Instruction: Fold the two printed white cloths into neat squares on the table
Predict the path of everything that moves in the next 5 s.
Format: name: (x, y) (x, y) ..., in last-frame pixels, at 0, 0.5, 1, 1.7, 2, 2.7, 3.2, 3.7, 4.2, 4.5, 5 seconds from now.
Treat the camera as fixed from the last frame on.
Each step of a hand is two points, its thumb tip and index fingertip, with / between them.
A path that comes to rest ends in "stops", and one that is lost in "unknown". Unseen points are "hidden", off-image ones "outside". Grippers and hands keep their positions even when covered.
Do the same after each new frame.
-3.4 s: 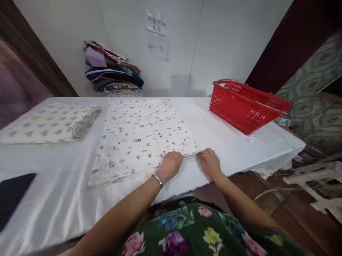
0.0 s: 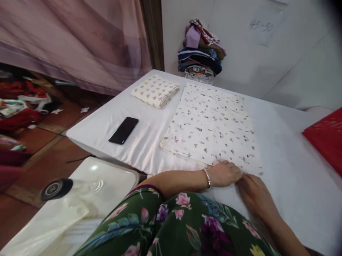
white cloth with small multicolored prints: (211, 127) (212, 125) (214, 124) (210, 122) (209, 120) (208, 120) (207, 119) stops
left hand: (238, 179)/(237, 177) (215, 168)/(213, 168) (156, 148)/(158, 147) (159, 145)/(162, 144) (161, 145)/(163, 144) (162, 145)/(164, 144) (162, 145)/(164, 145) (159, 145)/(162, 147) (162, 145)/(165, 147) (161, 148)/(161, 150) (161, 148)/(162, 149)

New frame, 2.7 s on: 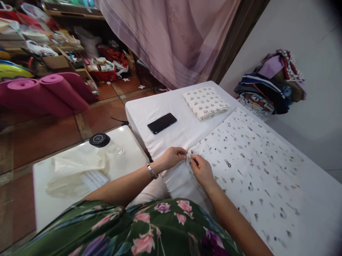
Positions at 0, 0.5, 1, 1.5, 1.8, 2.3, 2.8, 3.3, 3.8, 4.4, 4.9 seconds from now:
left hand: (187, 157)/(188, 155) (186, 157)/(187, 157) (184, 155)/(185, 157) (187, 157)/(188, 159) (184, 158)/(182, 159) (185, 158)/(184, 159) (187, 154)/(187, 153) (189, 154)/(186, 153) (183, 152)/(183, 150) stops
right hand: (192, 160)/(189, 161) (187, 160)/(190, 163) (190, 159)/(192, 163) (188, 159)/(191, 161) (196, 157)/(198, 162) (197, 158)/(199, 160) (191, 161)/(190, 159) (187, 162)/(186, 159) (206, 176)/(202, 171) outside outside

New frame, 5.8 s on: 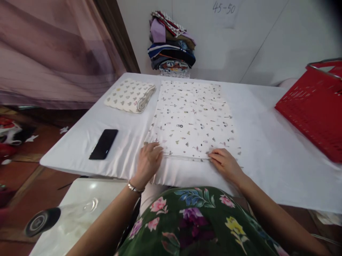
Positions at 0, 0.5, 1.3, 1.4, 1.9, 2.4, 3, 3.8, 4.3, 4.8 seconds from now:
left hand: (161, 152)/(162, 149) (179, 152)/(181, 152) (183, 157)/(185, 158) (183, 158)/(185, 158) (182, 153)/(183, 155) (182, 151)/(185, 151) (184, 157)/(188, 155) (186, 156)/(187, 156) stops

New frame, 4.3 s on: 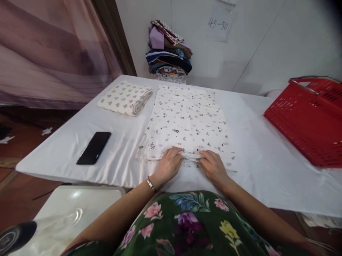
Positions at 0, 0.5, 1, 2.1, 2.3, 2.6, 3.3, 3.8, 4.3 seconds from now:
white cloth with small multicolored prints: (188, 123) (188, 123) (188, 124) (188, 124) (188, 123) (188, 124) (189, 130) stops
left hand: (182, 159)/(183, 160) (181, 162)/(184, 162) (182, 159)/(183, 160) (188, 160)/(189, 160) (188, 159)/(188, 161) (188, 160)/(190, 160) (183, 164)/(183, 163) (161, 158)/(164, 158) (140, 158)/(146, 154)
right hand: (203, 162)/(199, 162) (202, 163)/(199, 164) (200, 162)/(196, 159) (197, 161)/(194, 157) (197, 161)/(194, 158) (193, 162)/(191, 156) (188, 163)/(187, 162) stops

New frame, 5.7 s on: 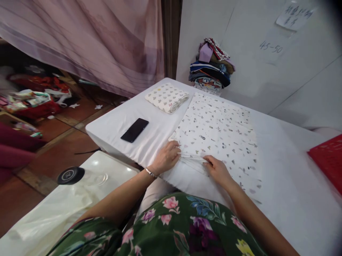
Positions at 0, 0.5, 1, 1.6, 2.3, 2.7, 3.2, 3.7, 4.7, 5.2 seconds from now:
left hand: (179, 155)/(181, 153) (181, 152)/(183, 150) (180, 153)/(184, 154) (183, 156)/(184, 158) (182, 156)/(184, 156) (181, 157)/(183, 157) (181, 159)/(181, 159) (181, 159)/(181, 159) (175, 155)/(174, 154) (169, 147)/(168, 148)
right hand: (206, 163)/(202, 160) (205, 165)/(201, 162) (206, 165)/(201, 160) (208, 167)/(198, 162) (200, 166)/(193, 159) (196, 163)/(191, 160) (193, 164)/(190, 160) (188, 162)/(185, 158) (190, 159)/(186, 157) (173, 152)/(171, 148)

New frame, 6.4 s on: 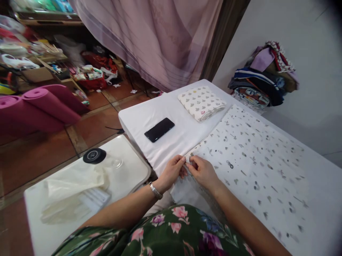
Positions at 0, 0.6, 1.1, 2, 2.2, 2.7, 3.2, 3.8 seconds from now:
white cloth with small multicolored prints: (252, 165) (252, 165) (251, 165) (262, 167) (259, 170) (255, 169) (257, 172) (255, 170)
left hand: (187, 157)/(187, 163) (187, 160)/(186, 166) (186, 159)/(186, 166) (184, 159)/(184, 160) (184, 163)/(180, 165) (184, 164)/(183, 165) (189, 161)/(187, 156) (190, 159)/(188, 156)
right hand: (189, 164)/(190, 166) (190, 163)/(190, 164) (189, 163)/(188, 164) (200, 157)/(199, 156) (202, 156)/(201, 156) (199, 159)/(197, 158) (196, 164)/(192, 163) (189, 165)/(188, 165)

